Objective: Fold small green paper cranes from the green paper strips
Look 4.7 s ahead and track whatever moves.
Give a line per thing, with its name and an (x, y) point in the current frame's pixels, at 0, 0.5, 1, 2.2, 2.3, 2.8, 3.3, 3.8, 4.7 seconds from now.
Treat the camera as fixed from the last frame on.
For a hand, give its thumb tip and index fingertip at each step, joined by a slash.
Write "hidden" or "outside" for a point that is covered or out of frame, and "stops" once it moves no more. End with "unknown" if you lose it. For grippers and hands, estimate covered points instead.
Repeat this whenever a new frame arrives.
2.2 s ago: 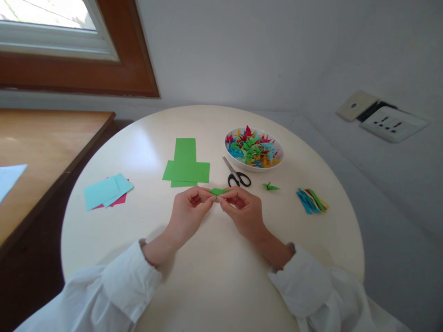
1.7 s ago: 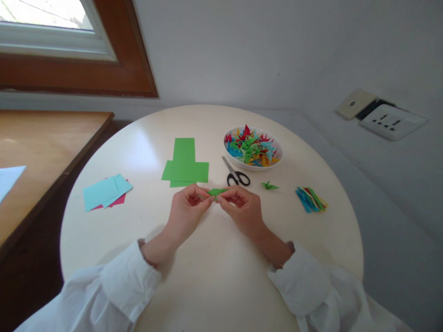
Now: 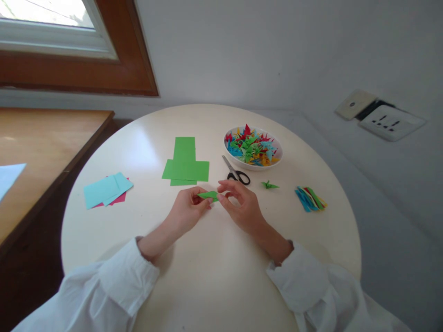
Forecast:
right hand: (218, 196)/(217, 184) (216, 199)/(216, 192) (212, 201)/(217, 205) (216, 199)/(215, 193) (216, 199)/(215, 194) (215, 201)/(215, 199) stops

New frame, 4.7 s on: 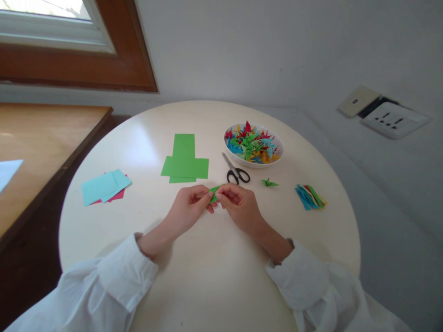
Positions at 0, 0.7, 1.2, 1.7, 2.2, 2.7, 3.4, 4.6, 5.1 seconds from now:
left hand: (219, 195)/(216, 205) (222, 197)/(218, 204) (221, 197)/(216, 204) (215, 191)/(209, 204) (217, 194)/(210, 208) (222, 194)/(215, 210) (222, 193)/(217, 207) (217, 191)/(211, 184) (221, 193)/(215, 186)
right hand: (216, 195)/(216, 198) (218, 195)/(218, 196) (217, 195)/(227, 194) (216, 193)/(230, 187) (214, 191)/(221, 198) (218, 190)/(222, 209) (218, 190)/(222, 199) (219, 192)/(217, 189) (219, 193)/(219, 192)

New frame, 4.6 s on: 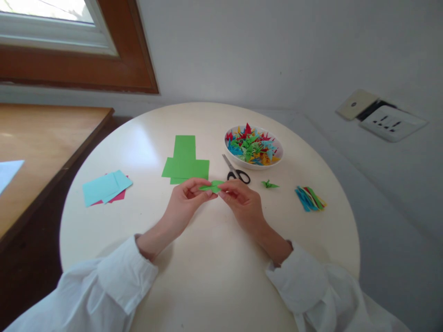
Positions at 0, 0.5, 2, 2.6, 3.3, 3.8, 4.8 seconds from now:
left hand: (217, 192)/(212, 185) (221, 195)/(215, 188) (216, 192)/(214, 194) (214, 192)/(212, 193) (215, 192)/(213, 195) (215, 193)/(211, 196) (219, 193)/(202, 182)
right hand: (220, 193)/(218, 190) (220, 194)/(219, 193) (218, 194)/(217, 195) (216, 194)/(215, 195) (217, 194)/(216, 195) (217, 194)/(216, 194) (217, 192)/(225, 185)

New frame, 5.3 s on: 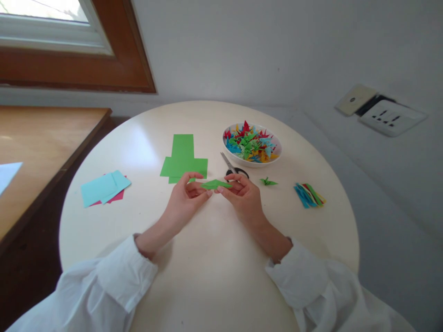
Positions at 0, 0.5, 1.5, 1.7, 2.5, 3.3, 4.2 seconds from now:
small folded green origami paper: (215, 184) (210, 188) (210, 193) (215, 190) (213, 187) (211, 191) (210, 189)
left hand: (216, 192)/(205, 180) (215, 191)/(214, 194) (217, 196)/(214, 200) (218, 195)/(216, 199) (217, 190)/(212, 188) (215, 193)/(216, 192) (218, 195)/(214, 196)
right hand: (217, 189)/(225, 180) (212, 193)/(220, 184) (216, 190)/(215, 191) (217, 188)/(217, 188) (211, 194)/(216, 195) (213, 197)/(211, 198) (216, 194)/(216, 195)

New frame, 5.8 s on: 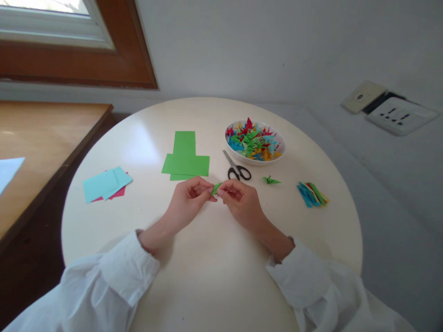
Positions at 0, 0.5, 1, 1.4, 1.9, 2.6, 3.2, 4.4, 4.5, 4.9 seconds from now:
small folded green origami paper: (215, 189) (214, 189) (217, 188) (218, 188) (220, 192) (222, 197) (221, 198) (219, 184) (216, 188) (215, 189)
left hand: (220, 189)/(215, 191) (221, 193)/(214, 195) (222, 194)/(214, 194) (223, 193)/(214, 193) (226, 197)/(216, 191) (224, 199)/(221, 190) (230, 204)/(224, 216) (219, 187)/(217, 204) (219, 188)/(217, 205) (215, 193)/(212, 206)
right hand: (219, 191)/(218, 194) (217, 192)/(217, 194) (217, 192)/(224, 188) (220, 189)/(224, 184) (215, 190)/(227, 202) (219, 189)/(231, 204) (216, 192)/(229, 209) (219, 190)/(223, 195) (217, 190)/(221, 192) (218, 191)/(219, 191)

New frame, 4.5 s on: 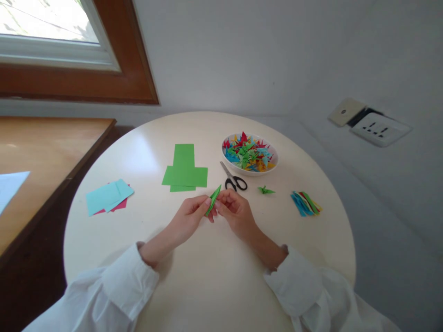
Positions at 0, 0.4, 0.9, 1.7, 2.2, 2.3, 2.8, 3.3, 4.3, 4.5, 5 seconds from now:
left hand: (216, 200)/(215, 216) (213, 204)/(210, 217) (209, 206)/(209, 214) (207, 206)/(206, 215) (209, 206)/(213, 213) (211, 206)/(213, 214) (214, 203)/(217, 214) (212, 203)/(217, 211) (212, 206)/(216, 214) (213, 205)/(217, 213) (210, 211)/(219, 209)

